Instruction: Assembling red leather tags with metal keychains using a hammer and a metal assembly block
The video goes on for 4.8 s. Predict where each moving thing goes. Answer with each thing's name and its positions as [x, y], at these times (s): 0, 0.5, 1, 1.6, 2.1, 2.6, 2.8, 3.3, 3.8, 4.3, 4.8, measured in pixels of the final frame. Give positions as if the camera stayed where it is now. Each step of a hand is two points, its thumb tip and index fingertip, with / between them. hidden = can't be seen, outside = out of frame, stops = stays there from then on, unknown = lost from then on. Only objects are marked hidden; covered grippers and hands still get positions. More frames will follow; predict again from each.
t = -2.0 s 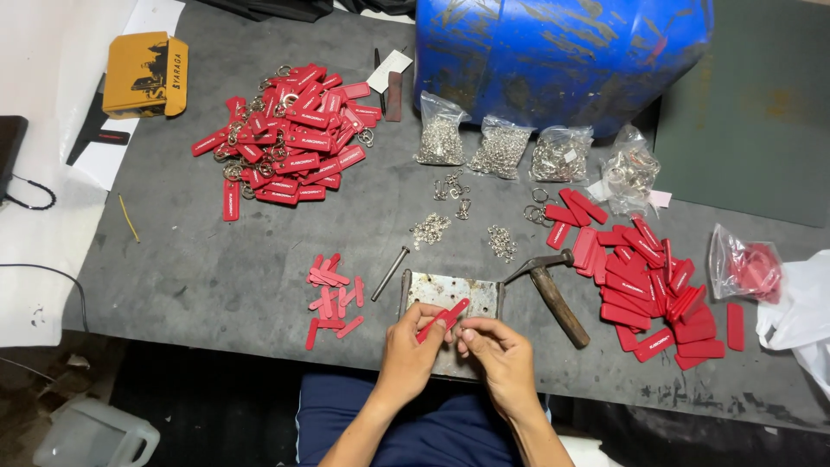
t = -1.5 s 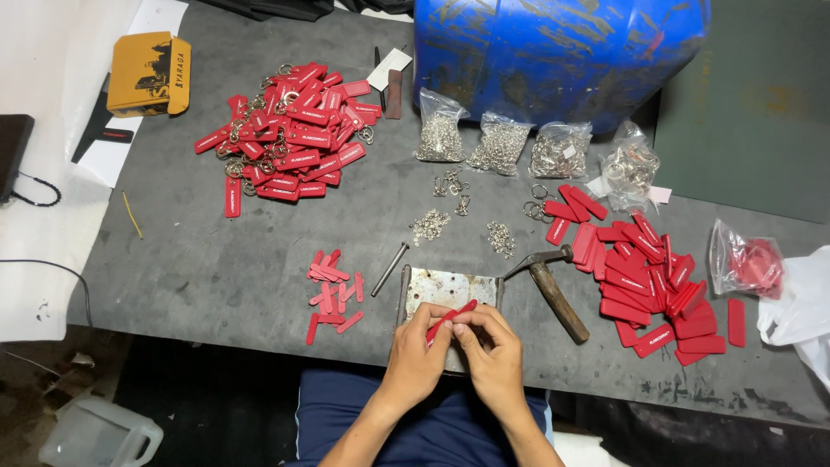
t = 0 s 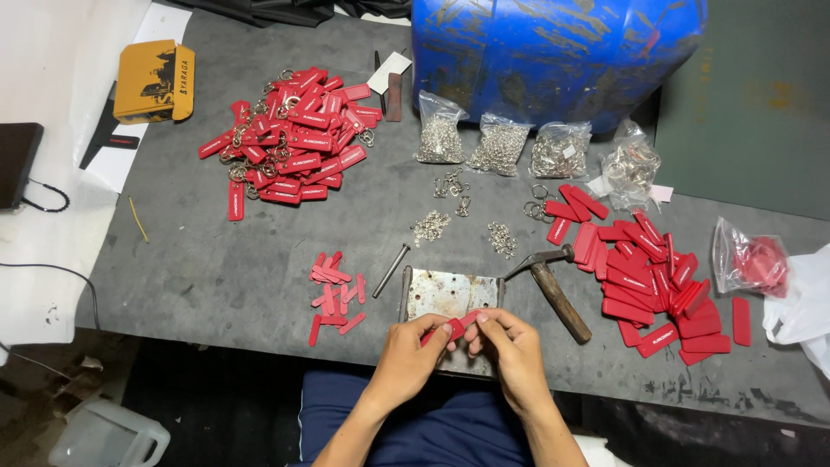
red leather tag with strap: [451, 330] [431, 305] [448, 310] [442, 303] [430, 293] [447, 307] [450, 306] [439, 297] [434, 290] [435, 291] [422, 296]
metal swivel clasp: [462, 208] [462, 208] [462, 208] [464, 199] [467, 261] [475, 286] [471, 290] [460, 222] stops
metal key ring: [536, 211] [536, 211] [536, 211] [536, 211] [536, 211] [536, 211] [536, 211] [536, 211] [534, 205] [451, 277] [431, 289]
left hand: [450, 327]/[461, 332] [430, 302]/[440, 305] [442, 309]/[449, 308] [438, 302]/[444, 303] [427, 291]/[438, 293] [446, 304]/[456, 312] [448, 303]/[458, 310] [435, 298]/[444, 298] [431, 288]/[441, 293] [431, 289]/[442, 298] [418, 296]/[429, 302]
right hand: [479, 317]/[469, 322] [473, 310]/[464, 306] [485, 235]/[482, 235] [465, 206]/[463, 186] [472, 255]/[470, 251] [481, 280]/[477, 276] [477, 289]/[469, 286] [497, 225]/[500, 207] [539, 206]/[545, 210] [450, 277]/[445, 284] [468, 227]/[469, 222]

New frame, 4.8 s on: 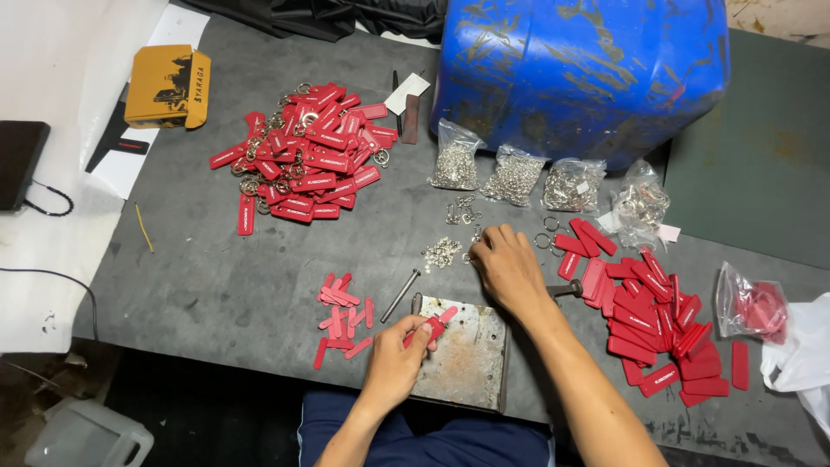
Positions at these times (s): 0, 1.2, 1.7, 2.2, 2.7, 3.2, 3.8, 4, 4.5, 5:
red leather tag with strap: [431, 328] [446, 358] [448, 369] [459, 370] [461, 370] [457, 364] stops
metal swivel clasp: [468, 256] [463, 351] [476, 358] [488, 365] [487, 366] [483, 363] stops
metal key ring: [440, 322] hidden hidden [481, 367] [480, 367] [480, 364] [475, 355] stops
left hand: [427, 328]/[437, 334] [444, 354]/[451, 367] [451, 366]/[455, 383] [457, 365]/[452, 384] [457, 364]/[455, 383] [453, 360]/[443, 350] [448, 356]/[440, 348] [454, 358]/[440, 353] [451, 358]/[440, 359] [452, 359]/[441, 361]
right hand: [478, 258]/[480, 252] [466, 351]/[460, 350] [460, 367]/[459, 358] [471, 368]/[468, 367] [469, 370]/[465, 366] [472, 363]/[465, 357] stops

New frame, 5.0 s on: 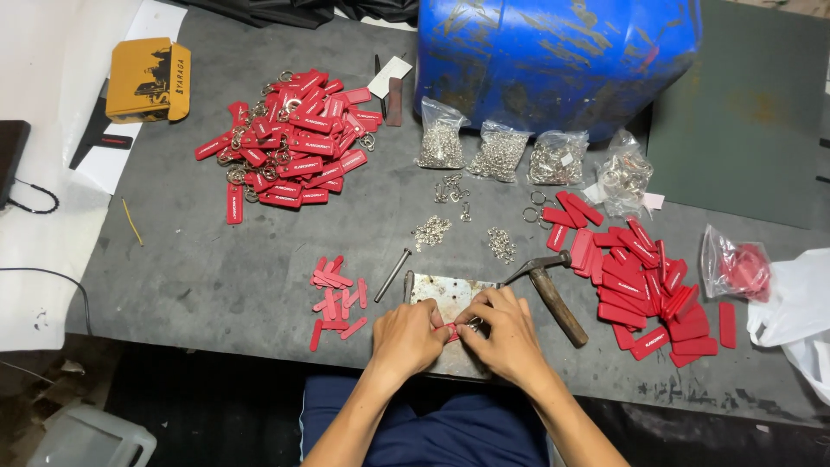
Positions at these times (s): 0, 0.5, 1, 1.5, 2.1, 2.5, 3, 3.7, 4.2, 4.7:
left hand: [445, 328]/[435, 332] [443, 327]/[436, 329] [441, 325]/[435, 326] [443, 326]/[435, 330] [441, 326]/[434, 330] [441, 326]/[433, 330] [440, 326]/[434, 331] [444, 335]/[441, 335] [451, 339]/[452, 328] [450, 341]/[453, 328]
right hand: [461, 331]/[463, 327] [461, 284]/[462, 287] [446, 230]/[447, 223] [460, 270]/[459, 272] [458, 322]/[462, 323] [454, 328]/[458, 328] [459, 328]/[464, 323] [470, 333]/[471, 324] [465, 337]/[461, 324] [465, 334]/[461, 325]

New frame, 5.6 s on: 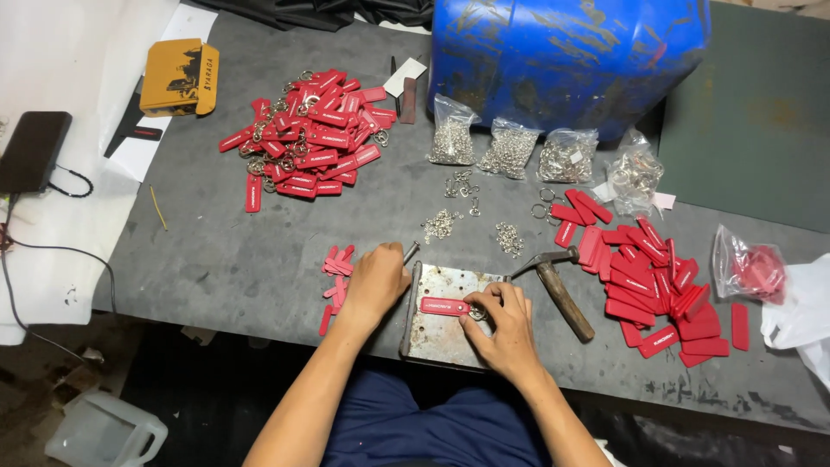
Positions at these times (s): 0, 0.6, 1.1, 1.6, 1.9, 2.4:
red leather tag with strap: [444, 306] [462, 303] [467, 304] hidden hidden hidden
steel rivet punch: [407, 256] [454, 285] [461, 296] [472, 298] [471, 297] [467, 294]
wooden-handled hammer: [559, 292] [559, 292] [559, 292] [562, 290] [623, 390] [516, 313]
left hand: [399, 272]/[396, 264] [459, 291]/[462, 286] [461, 299]/[472, 300] [463, 300]/[475, 297] [445, 301]/[467, 297] [446, 303]/[457, 308]
right hand: [462, 317]/[468, 303] [460, 312]/[463, 297] [491, 309]/[495, 287] [552, 301]/[572, 291] [573, 389]/[587, 413] [508, 348]/[526, 345]

